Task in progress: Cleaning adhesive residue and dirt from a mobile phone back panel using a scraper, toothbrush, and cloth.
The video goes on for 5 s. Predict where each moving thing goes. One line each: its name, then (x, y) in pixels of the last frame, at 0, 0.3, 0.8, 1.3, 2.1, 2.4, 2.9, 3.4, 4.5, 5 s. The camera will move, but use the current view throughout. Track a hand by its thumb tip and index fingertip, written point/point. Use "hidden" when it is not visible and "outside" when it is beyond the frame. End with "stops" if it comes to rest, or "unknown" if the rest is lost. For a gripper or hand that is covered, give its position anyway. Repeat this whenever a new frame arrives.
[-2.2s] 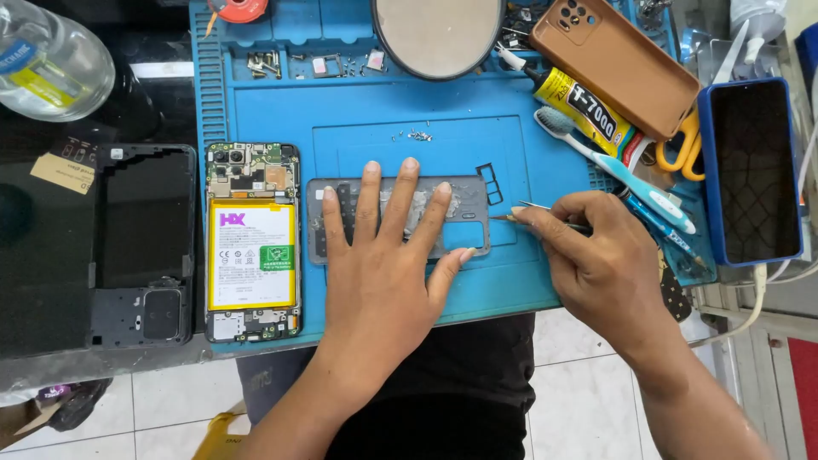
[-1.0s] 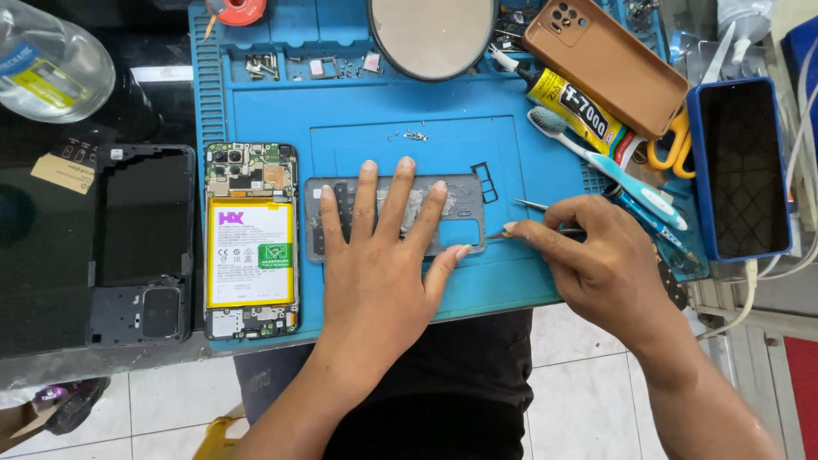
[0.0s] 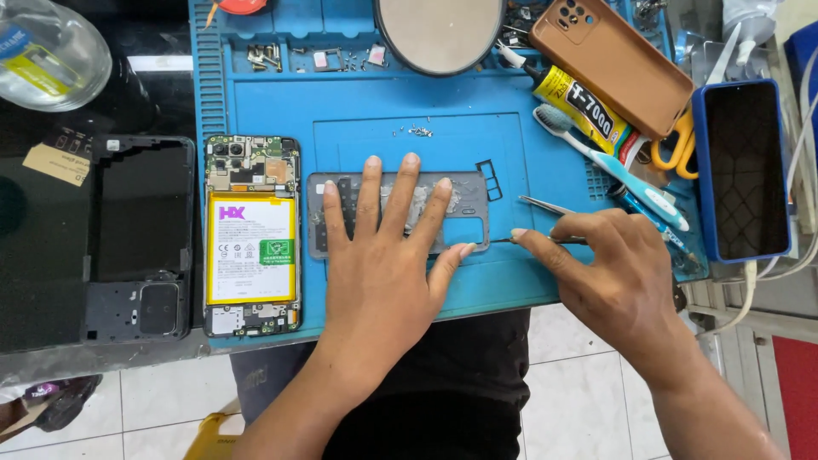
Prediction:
thin metal scraper knife: (543, 239) (544, 240) (548, 235) (514, 250) (535, 254) (532, 236) (535, 232) (534, 231) stops
right hand: (561, 236)/(521, 231) (556, 238)/(519, 231) (553, 237)/(521, 225) (510, 245)/(496, 217) (530, 259)/(509, 236) (537, 239)/(505, 228) (543, 235)/(508, 233) (545, 233)/(507, 233) (536, 239)/(505, 232) (533, 235)/(503, 232)

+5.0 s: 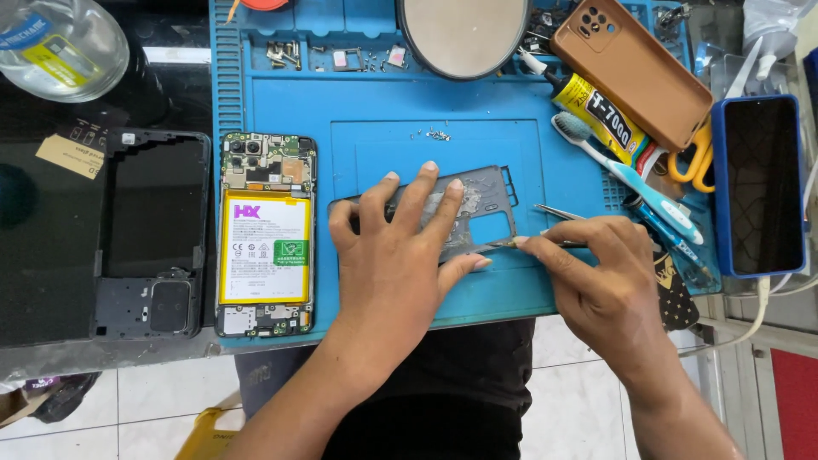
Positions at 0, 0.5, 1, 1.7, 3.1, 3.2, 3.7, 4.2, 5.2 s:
gray phone back panel: (423, 224) (423, 223) (422, 225) (425, 223) (430, 266) stops
thin metal scraper knife: (544, 241) (548, 241) (550, 242) (559, 249) (558, 218) (535, 248) (516, 260) (512, 258) (511, 184)
left hand: (484, 261)/(455, 189) (485, 262)/(456, 189) (483, 263)/(455, 189) (482, 262)/(456, 189) (425, 238)/(351, 148) (417, 235)/(353, 151) (416, 229)/(363, 155) stops
right hand: (548, 246)/(519, 241) (551, 240)/(519, 238) (557, 241)/(522, 236) (549, 252)/(525, 249) (550, 228)/(545, 167) (536, 262)/(523, 215) (515, 274)/(490, 242) (529, 267)/(489, 238) (528, 178)/(481, 183)

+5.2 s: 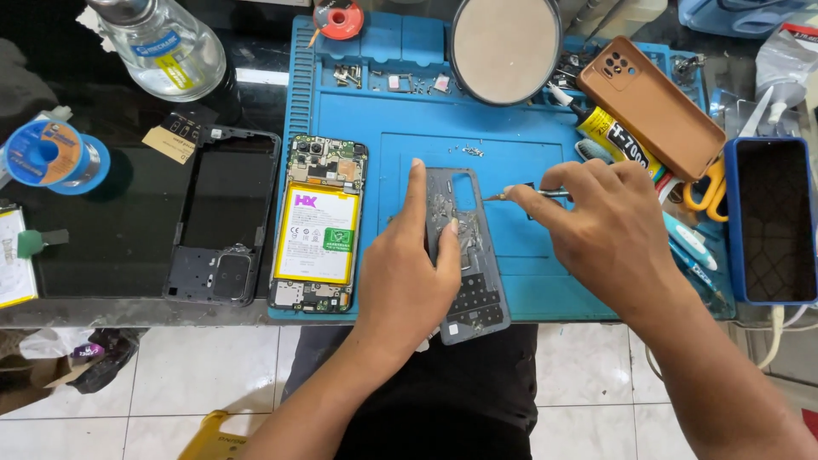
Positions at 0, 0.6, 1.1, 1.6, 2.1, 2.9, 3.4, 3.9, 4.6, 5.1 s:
gray phone back panel: (463, 254) (464, 256) (464, 255) (464, 255) (464, 255) (464, 257) (465, 257) (465, 258) (469, 278) (472, 275)
thin metal scraper knife: (539, 194) (540, 193) (541, 193) (541, 217) (543, 220) (531, 240) (526, 251) (527, 251) (556, 252) (573, 298)
left hand: (453, 230)/(414, 161) (454, 232)/(417, 162) (454, 231)/(416, 162) (456, 231)/(419, 162) (457, 231)/(417, 161) (456, 232)/(416, 165) (458, 232)/(416, 164) (457, 233)/(417, 166) (472, 251)/(462, 175) (479, 256)/(480, 182)
right hand: (554, 189)/(512, 191) (571, 187)/(516, 196) (574, 186)/(516, 197) (553, 226)/(524, 206) (556, 222)/(521, 214) (538, 237)/(512, 229) (535, 266)/(509, 225) (538, 264)/(512, 230) (561, 250)/(535, 234) (527, 302)/(521, 241)

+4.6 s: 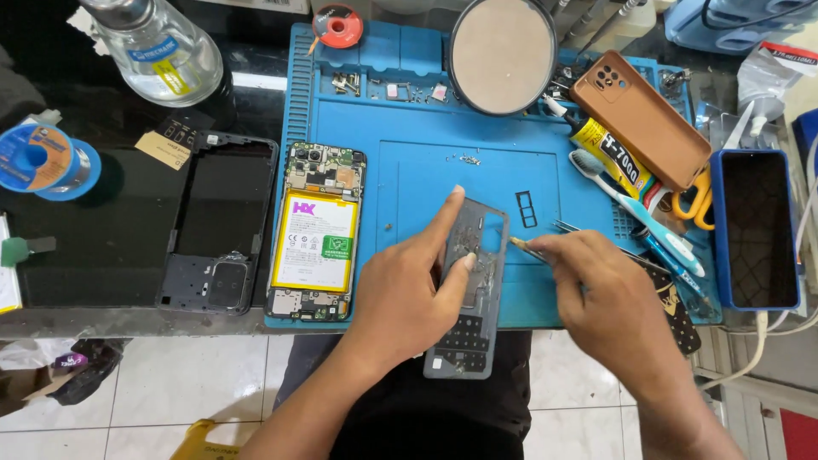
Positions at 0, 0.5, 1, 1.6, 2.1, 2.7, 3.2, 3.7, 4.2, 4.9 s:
gray phone back panel: (467, 287) (470, 284) (432, 279) (468, 294) (462, 279) (467, 278) (474, 279) (477, 281) stops
thin metal scraper knife: (551, 261) (568, 307) (620, 288) (614, 271) (551, 254) (549, 246) (547, 248) (547, 253) stops
left hand: (469, 261)/(460, 185) (476, 266)/(477, 192) (460, 290)/(505, 245) (493, 256)/(461, 183) (478, 254)/(446, 184) (478, 261)/(461, 183) (477, 270)/(470, 186) (481, 271)/(475, 186) stops
right hand: (556, 259)/(531, 243) (523, 311)/(517, 250) (618, 296)/(610, 252) (583, 264)/(577, 263) (517, 250)/(518, 250) (515, 244)/(519, 246) (513, 247)/(519, 250) stops

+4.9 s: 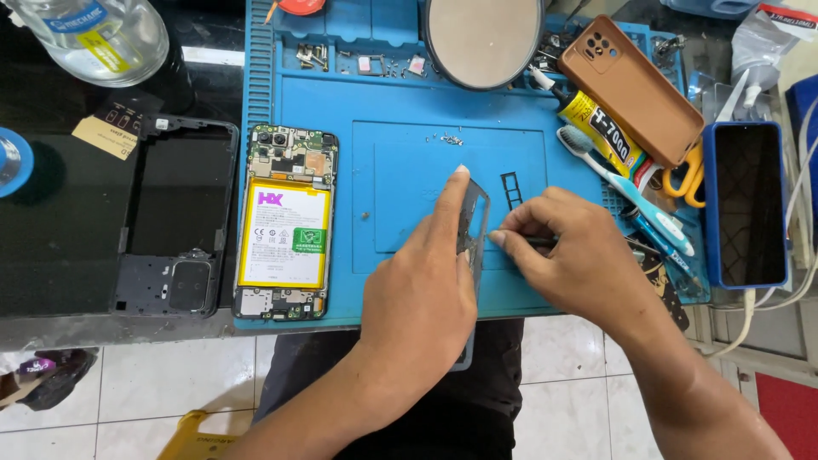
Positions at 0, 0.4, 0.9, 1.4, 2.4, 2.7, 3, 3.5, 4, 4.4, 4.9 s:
gray phone back panel: (463, 273) (465, 275) (466, 273) (467, 276) (468, 274) (471, 281) (479, 320) (482, 336) (477, 361) (487, 366) (473, 362)
thin metal scraper knife: (537, 240) (537, 239) (536, 240) (537, 243) (537, 244) (557, 235) (579, 270) (580, 288) (589, 305) (563, 322) (567, 334)
left hand: (466, 262)/(460, 172) (469, 262)/(461, 175) (469, 259)/(463, 175) (470, 262)/(462, 175) (467, 262)/(462, 175) (472, 265)/(459, 173) (485, 296)/(465, 194) (489, 319)/(468, 213) (479, 343)/(464, 239) (490, 352)/(493, 270) (478, 345)/(453, 253)
right hand: (501, 238)/(503, 241) (500, 235)/(504, 237) (499, 232)/(506, 239) (500, 237)/(505, 243) (498, 241)/(504, 245) (513, 259)/(524, 205) (536, 268)/(532, 293) (539, 282)/(546, 306) (550, 300)/(526, 305) (552, 317)/(558, 341) (525, 331)/(508, 324)

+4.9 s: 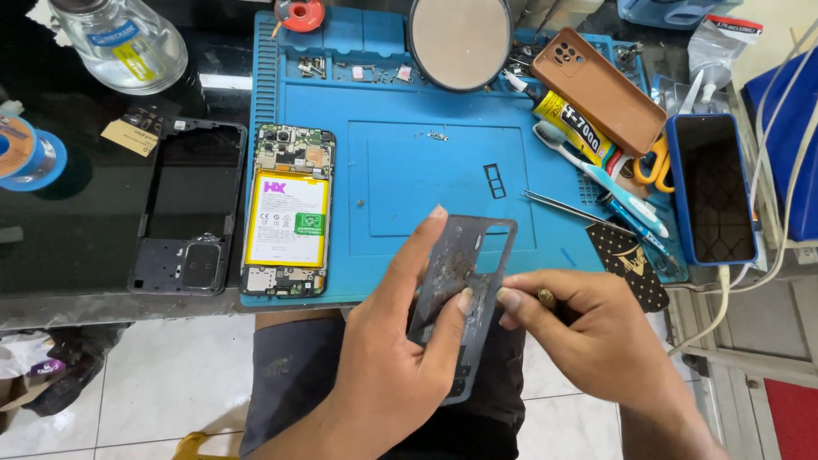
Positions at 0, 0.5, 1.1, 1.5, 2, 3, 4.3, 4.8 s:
gray phone back panel: (456, 310) (447, 301) (437, 287) (420, 261) (394, 235) (416, 251) (382, 237) (375, 237)
thin metal scraper knife: (547, 299) (535, 288) (550, 295) (529, 319) (514, 363) (546, 364) (450, 387) (444, 377)
left hand: (460, 297)/(435, 214) (452, 288)/(424, 213) (441, 269)/(393, 190) (427, 242)/(350, 169) (324, 187)/(391, 135) (319, 203)/(437, 151) (290, 225)/(375, 143) (276, 231)/(354, 142)
right hand: (508, 298)/(493, 295) (504, 274)/(495, 266) (507, 286)/(511, 287) (484, 321)/(487, 306) (458, 350)/(467, 302) (497, 351)/(498, 332) (408, 352)/(417, 356) (404, 360)/(423, 338)

